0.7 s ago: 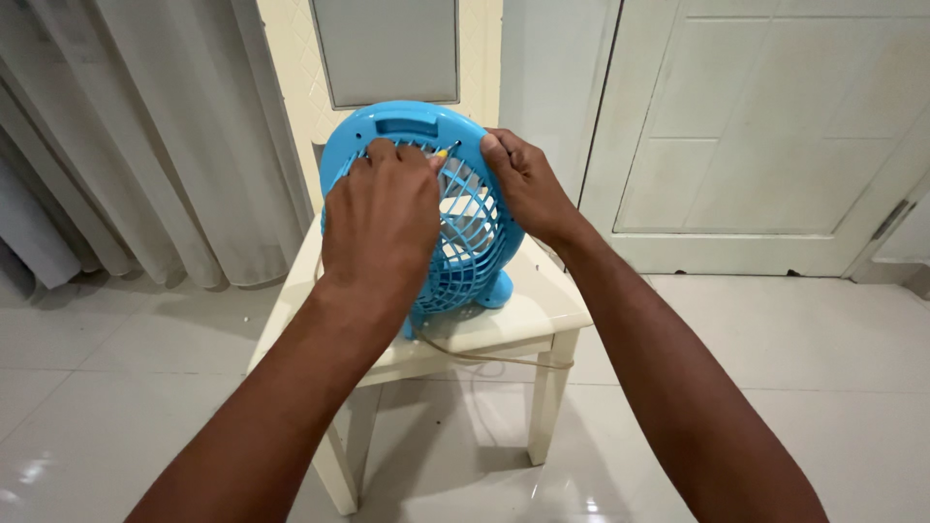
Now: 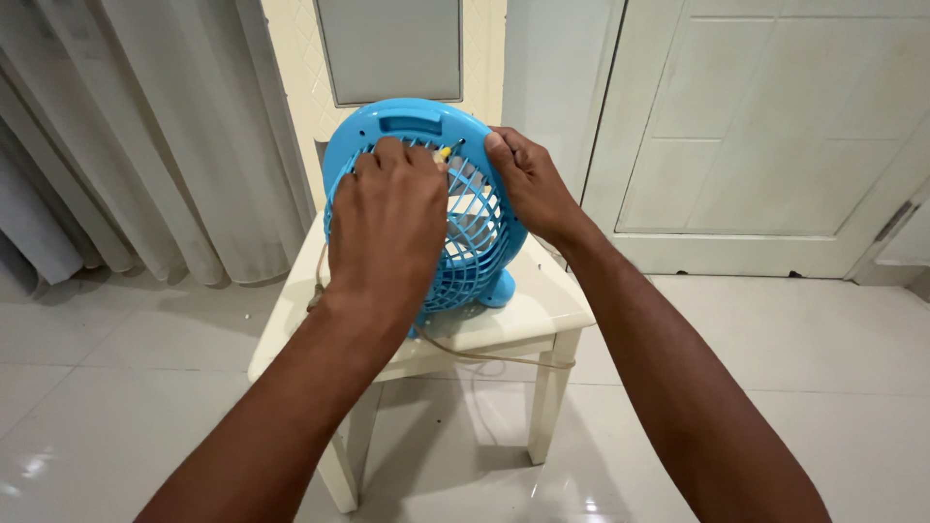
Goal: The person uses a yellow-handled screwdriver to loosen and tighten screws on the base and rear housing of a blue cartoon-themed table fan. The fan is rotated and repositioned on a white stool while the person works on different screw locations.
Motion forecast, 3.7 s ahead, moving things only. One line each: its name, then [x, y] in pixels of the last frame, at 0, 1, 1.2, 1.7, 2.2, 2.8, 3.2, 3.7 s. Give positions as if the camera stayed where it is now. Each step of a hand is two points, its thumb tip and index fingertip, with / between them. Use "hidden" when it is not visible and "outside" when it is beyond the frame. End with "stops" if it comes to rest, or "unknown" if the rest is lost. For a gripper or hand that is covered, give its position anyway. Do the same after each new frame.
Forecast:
yellow-handled screwdriver: [442, 155] [440, 159] [440, 160] [439, 160] [437, 164] [436, 168] stops
left hand: [420, 181]/[409, 175] [420, 199]/[424, 165] [434, 177]/[409, 178] [425, 189]/[410, 180] [416, 211]/[421, 174] [415, 210]/[408, 179] [431, 190]/[404, 201] [429, 189]/[401, 212]
right hand: [489, 136]/[469, 138] [489, 138]/[470, 139] [490, 140]/[472, 132] [484, 144]/[474, 135] [483, 144]/[479, 135] [477, 165]/[480, 134] stops

